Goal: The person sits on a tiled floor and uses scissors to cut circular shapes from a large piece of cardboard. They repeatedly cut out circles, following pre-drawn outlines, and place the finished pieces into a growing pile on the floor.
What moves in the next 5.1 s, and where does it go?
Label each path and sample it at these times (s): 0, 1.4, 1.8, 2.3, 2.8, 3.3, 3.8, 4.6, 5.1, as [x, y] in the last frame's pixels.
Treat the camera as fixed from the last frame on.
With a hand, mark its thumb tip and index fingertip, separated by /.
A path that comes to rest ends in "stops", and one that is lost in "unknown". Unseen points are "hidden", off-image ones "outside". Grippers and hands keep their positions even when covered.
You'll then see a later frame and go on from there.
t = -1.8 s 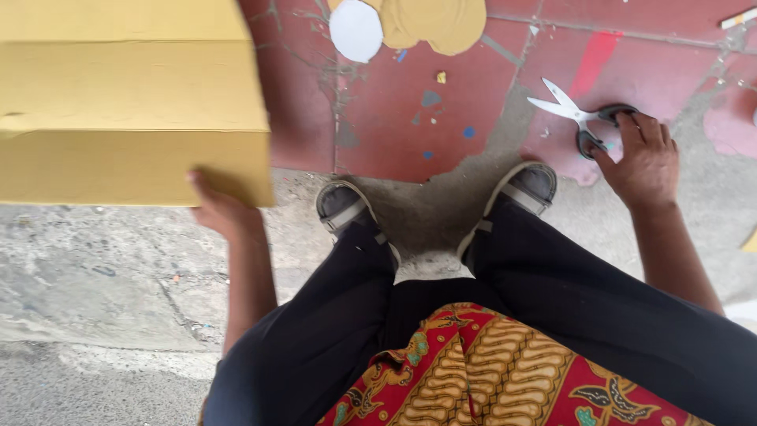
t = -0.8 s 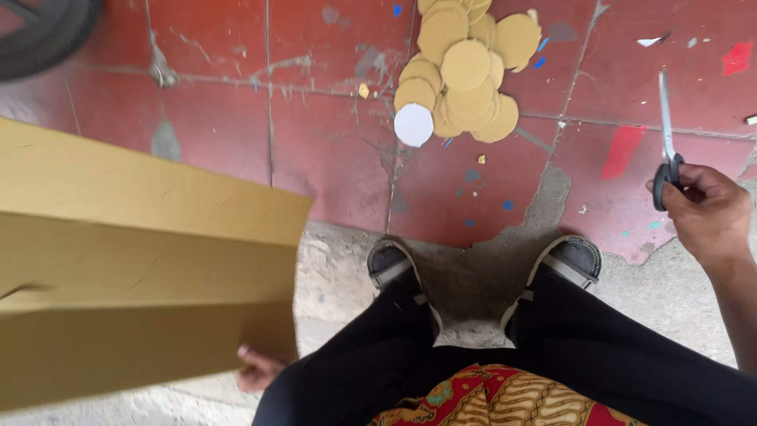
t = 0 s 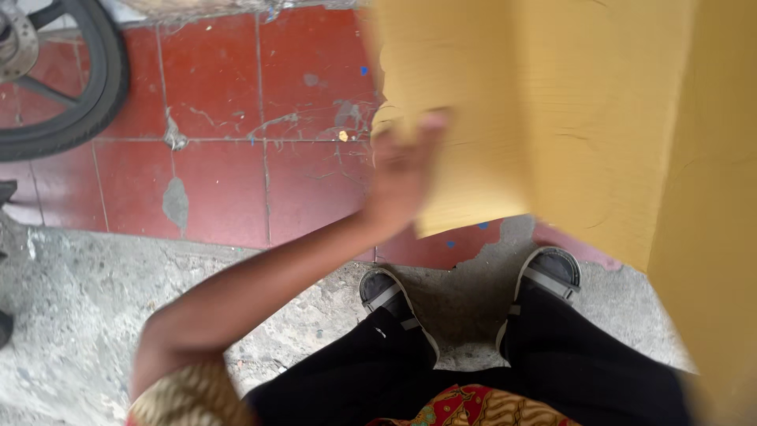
black-handled scissors: hidden [615, 218] [598, 181] stops
small cardboard scrap with circular cutout: hidden hidden outside outside outside outside outside [705, 87] outside
left hand: [423, 135]/[432, 131] outside outside outside outside outside outside unknown
right hand: [713, 207]/[709, 200] [600, 265]/[653, 218] [659, 174]/[673, 165] outside outside outside outside [647, 106]/[678, 81] outside

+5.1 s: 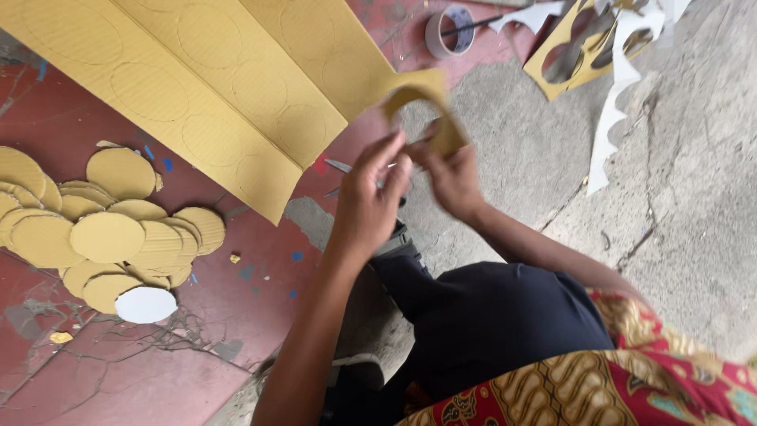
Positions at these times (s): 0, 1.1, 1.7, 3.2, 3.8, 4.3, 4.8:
large yellow cardboard sheet with drawn circles: [231, 65] [231, 65] [231, 65] [297, 192] [299, 196] [314, 193] hidden
black-handled scissors: [349, 170] [349, 170] [357, 207] [293, 233] [294, 237] [304, 230] [319, 238]
small cardboard scrap with circular cutout: [422, 110] [545, 140] stops
left hand: [397, 164]/[393, 139] [300, 195]/[306, 179] [260, 168]/[229, 176] [278, 180]/[287, 189] [285, 183]/[292, 191] [289, 186]/[285, 189] unknown
right hand: [423, 141]/[429, 125] [388, 194]/[402, 148] [406, 216]/[409, 198] [353, 225]/[366, 222] [353, 225]/[376, 222] [365, 219]/[388, 218] [384, 237]/[396, 233]

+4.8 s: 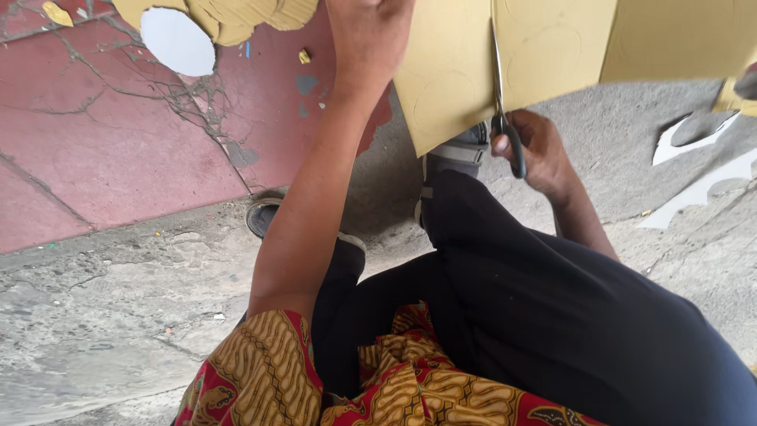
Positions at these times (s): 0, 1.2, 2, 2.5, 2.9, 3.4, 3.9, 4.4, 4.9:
black-handled scissors: [500, 109] [546, 60] [543, 74] [542, 73] [564, 60] [561, 61] [546, 66] [575, 53] [560, 80]
right hand: [494, 143]/[499, 145] [515, 118]/[545, 112] [529, 142]/[546, 124] [518, 141]/[543, 126] [528, 128]/[566, 120] [532, 117]/[585, 109] [524, 131]/[558, 113] [552, 138]/[583, 106] [542, 141]/[585, 110]

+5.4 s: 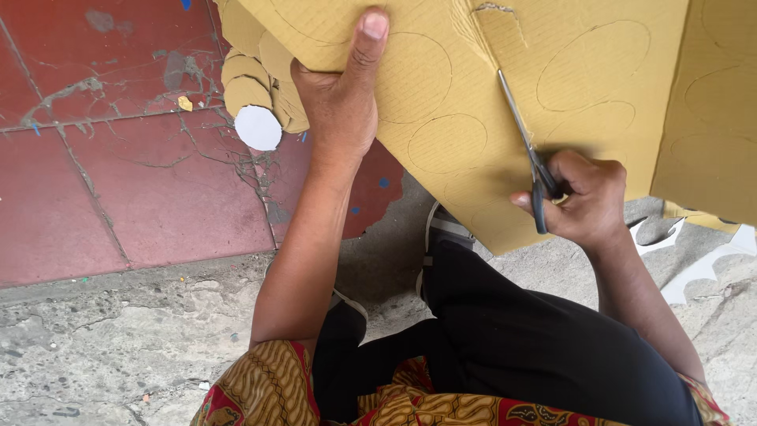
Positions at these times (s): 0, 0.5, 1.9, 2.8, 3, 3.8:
large yellow cardboard sheet with drawn circles: [562, 89] [542, 88] [537, 91] [522, 86] [527, 88] [493, 82]
black-handled scissors: [531, 154] [521, 166] [520, 159] [520, 160] [517, 164] [527, 134]
left hand: [379, 38]/[377, 27] [398, 67]/[399, 59] [431, 113]/[432, 112] [402, 62]/[402, 64] [403, 68]/[403, 70] [426, 79]/[421, 70]
right hand: [509, 200]/[548, 193] [511, 209]/[536, 194] [510, 202]/[540, 197] [507, 205]/[532, 192] [508, 202]/[532, 191] [523, 197]/[540, 172]

